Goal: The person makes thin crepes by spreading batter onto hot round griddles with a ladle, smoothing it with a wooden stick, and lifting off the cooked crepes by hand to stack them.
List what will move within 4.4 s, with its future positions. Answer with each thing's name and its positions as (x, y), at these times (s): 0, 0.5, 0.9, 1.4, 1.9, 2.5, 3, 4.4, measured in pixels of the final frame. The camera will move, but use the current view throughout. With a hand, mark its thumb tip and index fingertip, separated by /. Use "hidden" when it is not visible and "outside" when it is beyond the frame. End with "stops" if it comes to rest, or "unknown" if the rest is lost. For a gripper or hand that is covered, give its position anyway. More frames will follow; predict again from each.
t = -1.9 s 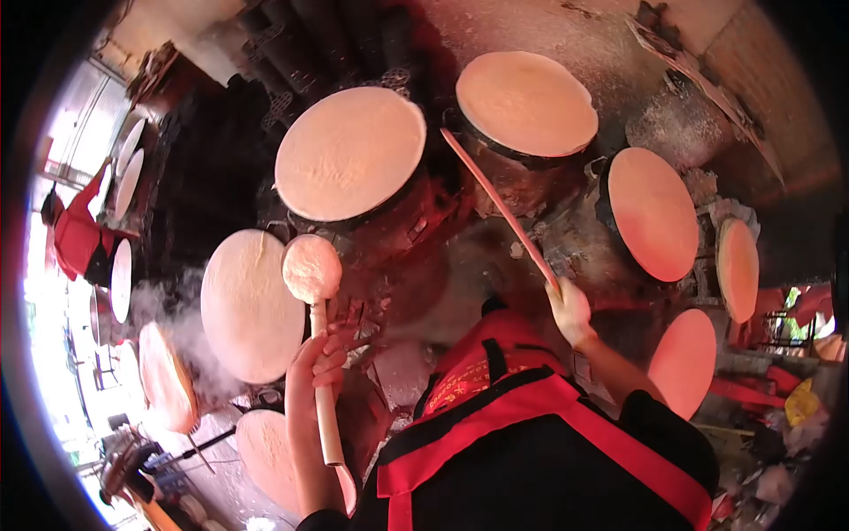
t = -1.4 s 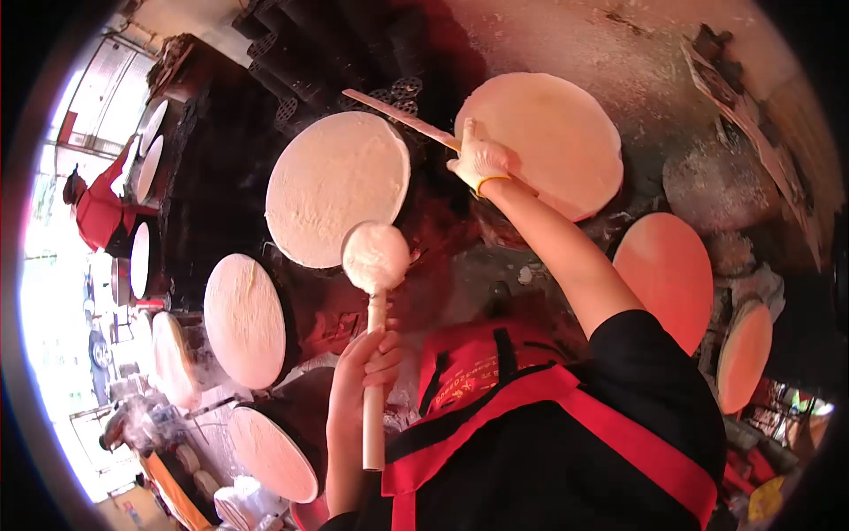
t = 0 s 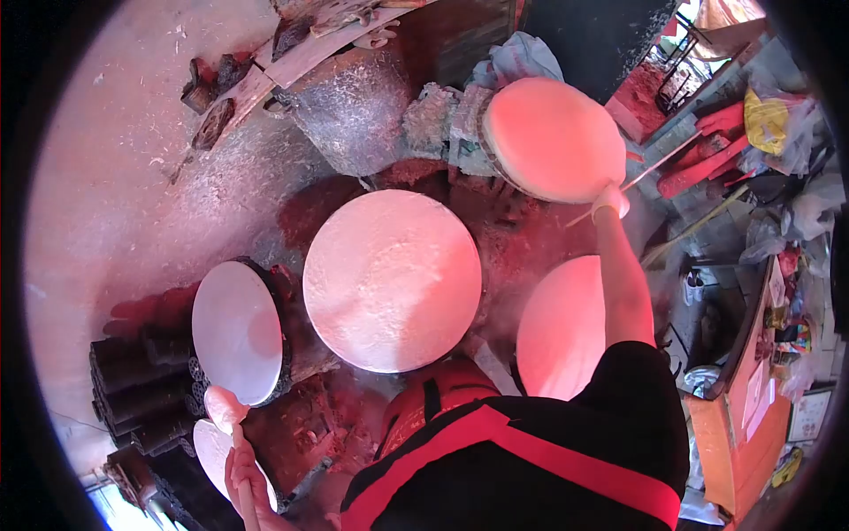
ladle with pale handle: (239, 441) (226, 433) (180, 347) (202, 309) (199, 417) (229, 473) (257, 486) (265, 485)
long flat wooden stick: (634, 181) (509, 129) (190, 333) (252, 333) (240, 350) (236, 353) (226, 339) (226, 324)
left hand: (228, 451)/(232, 439) (240, 452)/(237, 442) (185, 376)/(180, 369) (213, 333)/(209, 326) (194, 411)/(193, 407) (237, 470)/(242, 474) (267, 480)/(268, 478) (275, 481)/(276, 472)
right hand: (614, 179)/(612, 181) (533, 208)/(516, 203) (269, 325)/(236, 316) (270, 362)/(269, 341) (249, 367)/(248, 352) (243, 365)/(242, 350) (235, 353)/(235, 341) (261, 342)/(260, 335)

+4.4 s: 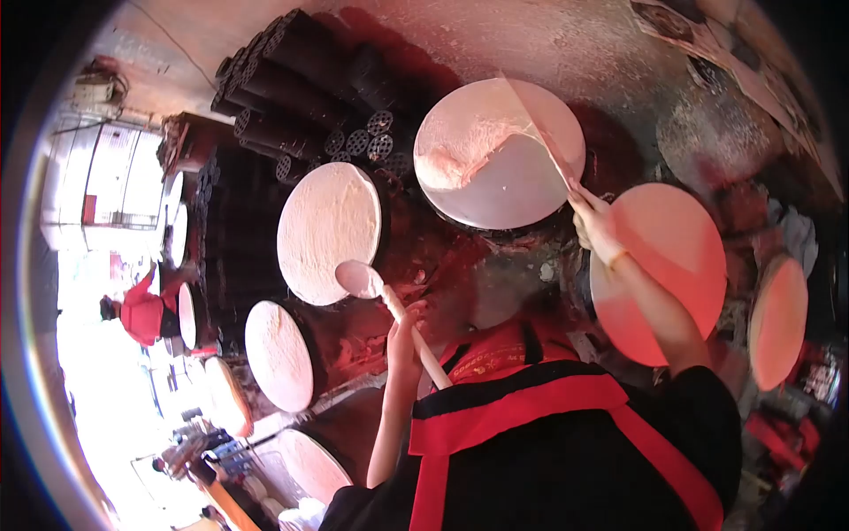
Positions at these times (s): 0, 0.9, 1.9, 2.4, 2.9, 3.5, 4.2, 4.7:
ladle with pale handle: (391, 303) (318, 348) (376, 329) (392, 320) (382, 313) (409, 314) (446, 235) (400, 350)
long flat wooden stick: (547, 149) (410, 208) (470, 250) (566, 172) (507, 206) (553, 193) (498, 236) (520, 249)
left hand: (412, 312)/(419, 303) (331, 366)/(336, 353) (391, 348)/(396, 336) (416, 339)/(418, 338) (393, 330)/(398, 329) (412, 329)/(423, 330) (456, 226)/(455, 234) (408, 354)/(413, 355)
right hand: (569, 203)/(561, 192) (407, 222)/(410, 216) (492, 277)/(494, 261) (560, 190)/(567, 176) (510, 229)/(514, 217) (545, 209)/(547, 197) (525, 263)/(521, 250) (531, 280)/(535, 255)

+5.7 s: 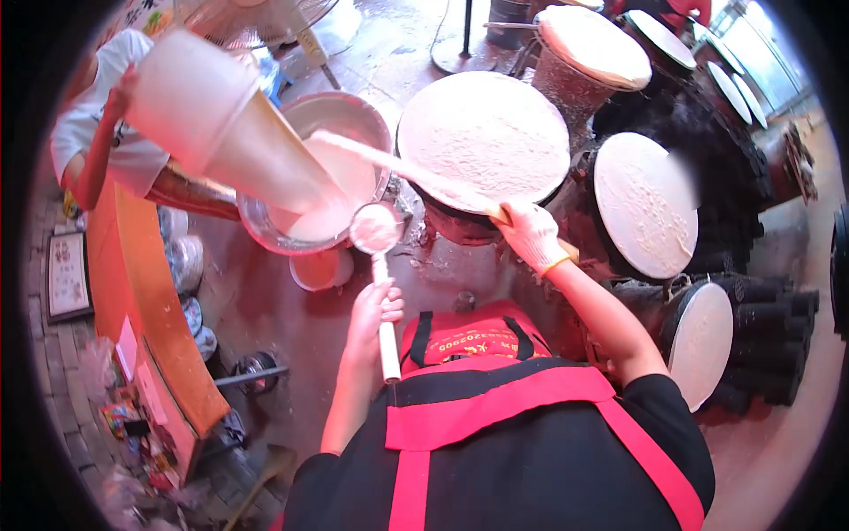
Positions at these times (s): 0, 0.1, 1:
ladle with pale handle: (381, 272) (362, 291) (328, 283)
long flat wooden stick: (431, 182) (432, 202) hidden
thin round crepe: (483, 139) (483, 139) (532, 13)
left hand: (390, 281)/(392, 283) (371, 298)/(374, 299) (330, 287)/(339, 284)
right hand: (497, 222)/(504, 212) (484, 220)/(489, 204) outside

